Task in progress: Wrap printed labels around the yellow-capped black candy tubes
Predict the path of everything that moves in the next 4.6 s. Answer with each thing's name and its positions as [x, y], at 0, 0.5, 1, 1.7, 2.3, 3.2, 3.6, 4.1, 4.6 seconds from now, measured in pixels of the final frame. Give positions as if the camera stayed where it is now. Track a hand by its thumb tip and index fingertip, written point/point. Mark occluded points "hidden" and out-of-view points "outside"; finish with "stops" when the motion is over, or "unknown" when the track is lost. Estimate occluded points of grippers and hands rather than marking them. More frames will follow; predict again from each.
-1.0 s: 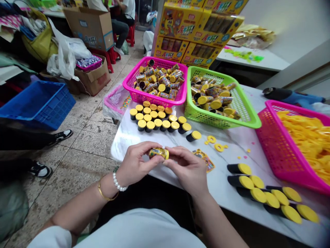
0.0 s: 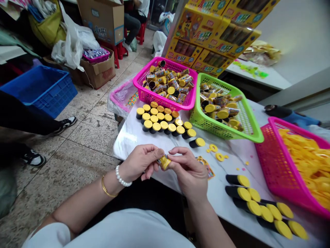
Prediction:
printed yellow label sleeve: hidden hidden [204, 163] [166, 170] [163, 165] [159, 160] [154, 166] [158, 156] [159, 156]
yellow-capped black candy tube: [197, 143] [197, 143] [197, 143] [197, 143] [197, 143] [197, 143] [197, 143] [192, 161] [175, 160]
left hand: [167, 149]/[161, 160] [169, 150]/[162, 147] [173, 161]/[164, 156] [172, 166]/[166, 165] [158, 160]/[159, 164] [155, 164]/[154, 164] [153, 161]/[149, 163] [155, 154]/[149, 157] [158, 152]/[152, 155]
right hand: [168, 162]/[169, 159] [234, 124]/[246, 110] [204, 169]/[199, 167] [169, 171]/[169, 162] [167, 160]/[166, 175] [159, 162]/[158, 174] [165, 158]/[165, 160] [192, 159]/[188, 149] [174, 162]/[177, 155]

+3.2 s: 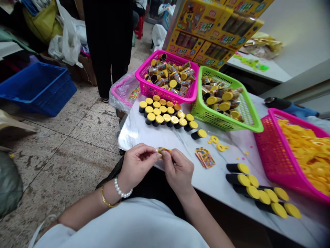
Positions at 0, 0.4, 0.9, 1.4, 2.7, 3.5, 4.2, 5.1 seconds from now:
printed yellow label sleeve: [163, 150] [159, 155] [163, 146] [164, 146] [166, 152] [173, 155] hidden hidden
yellow-capped black candy tube: [199, 134] [199, 134] [196, 150] [179, 149] [167, 153] [173, 155] hidden hidden
printed yellow label sleeve: hidden hidden hidden hidden hidden hidden [204, 154] [185, 151]
left hand: [160, 154]/[159, 154] [158, 150]/[154, 153] [161, 144]/[154, 147] [163, 142]/[157, 146] [175, 159]/[171, 147] [176, 147]/[170, 153] [177, 151]/[171, 152] [183, 156]/[175, 153]
right hand: [164, 152]/[163, 163] [169, 148]/[169, 150] [197, 147]/[192, 138] [179, 150]/[181, 143] [175, 161]/[178, 149] [177, 158]/[174, 149] [210, 155]/[208, 156] [190, 155]/[186, 153]

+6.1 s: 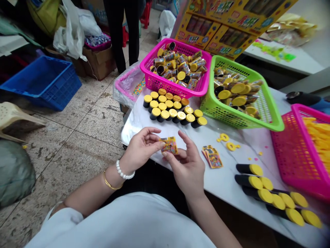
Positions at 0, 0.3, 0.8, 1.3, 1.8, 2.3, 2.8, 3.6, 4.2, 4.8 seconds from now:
printed yellow label sleeve: [169, 145] [166, 154] [166, 149] [165, 146] [167, 144] [213, 116] [209, 115] [210, 117] [207, 118] [207, 118]
yellow-capped black candy tube: [200, 122] [200, 122] [200, 122] [200, 122] [200, 122] [223, 119] [225, 123] [231, 126] [224, 124] [221, 126]
left hand: [166, 143]/[160, 133] [166, 143]/[162, 133] [160, 145]/[157, 146] [159, 145]/[159, 145] [163, 140]/[159, 142] [217, 114]/[206, 115] [214, 109]/[197, 114] [216, 115]/[200, 115] [213, 114]/[196, 119] [218, 115]/[200, 123]
right hand: [164, 152]/[176, 133] [165, 148]/[167, 151] [164, 147]/[167, 150] [165, 145]/[165, 148] [165, 144]/[165, 143] [217, 116]/[227, 111] [237, 120]/[229, 114] [237, 125]/[243, 119] [229, 122]/[230, 120] [230, 124]/[228, 120]

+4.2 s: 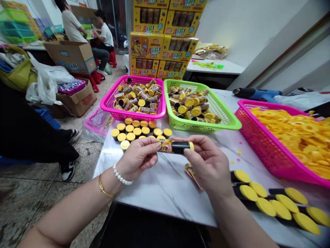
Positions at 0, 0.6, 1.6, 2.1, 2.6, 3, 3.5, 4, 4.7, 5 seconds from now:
printed yellow label sleeve: [165, 146] [163, 148] [172, 146] [161, 152] [158, 150] [155, 152] [166, 159] [171, 151] [169, 152] [165, 155]
yellow-capped black candy tube: [183, 147] [180, 150] [190, 148] [178, 154] [174, 154] [178, 156] [176, 159] [174, 164] [174, 164] [179, 161]
left hand: [166, 143]/[159, 147] [168, 145]/[162, 152] [167, 147]/[162, 142] [174, 161]/[167, 150] [169, 159]/[170, 145] [169, 151]/[160, 144] [168, 150]/[156, 141] [163, 147]/[160, 151] [167, 155]/[163, 154] [170, 155]/[162, 156]
right hand: [183, 147]/[185, 142] [183, 149]/[183, 143] [194, 153]/[192, 140] [182, 157]/[182, 144] [182, 154]/[182, 143] [174, 152]/[176, 147] [173, 156]/[173, 161] [180, 150]/[179, 156] [177, 154]/[175, 159] [174, 154]/[170, 153]

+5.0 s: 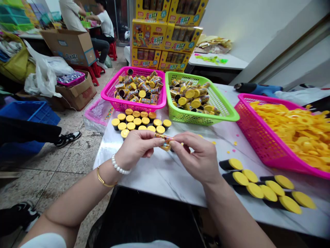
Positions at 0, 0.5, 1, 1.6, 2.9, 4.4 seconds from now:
printed yellow label sleeve: [164, 141] [162, 132] [163, 135] [161, 134] [156, 135] [159, 144]
yellow-capped black candy tube: [177, 143] [186, 136] [178, 135] [175, 136] [172, 142] [160, 152]
left hand: [169, 139]/[162, 142] [159, 129]/[152, 133] [165, 131]/[159, 137] [164, 129]/[158, 139] [171, 145]/[164, 136] [160, 129]/[160, 144]
right hand: [173, 140]/[170, 140] [189, 133]/[187, 128] [184, 135]/[185, 129] [183, 137]/[181, 133] [172, 149]/[168, 134] [161, 148]/[161, 138]

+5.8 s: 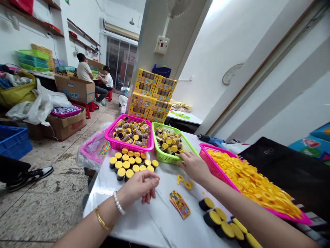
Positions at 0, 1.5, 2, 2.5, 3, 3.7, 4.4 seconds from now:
printed yellow label sleeve: hidden hidden [174, 199] [151, 212] [148, 216] [136, 221] [128, 198]
yellow-capped black candy tube: [155, 165] [155, 165] [155, 165] [155, 165] [155, 165] [155, 165] [150, 178]
left hand: [163, 178]/[158, 181] [155, 180]/[150, 179] [129, 192]/[125, 190] [149, 212]/[146, 216] [139, 213]/[135, 226] [139, 224]/[137, 223] [124, 198]/[123, 199]
right hand: [178, 162]/[179, 159] [184, 172]/[181, 165] [178, 198]/[176, 203] [151, 210]/[151, 196] [148, 203]/[147, 221] [140, 218]/[137, 231] [149, 179]/[150, 171]

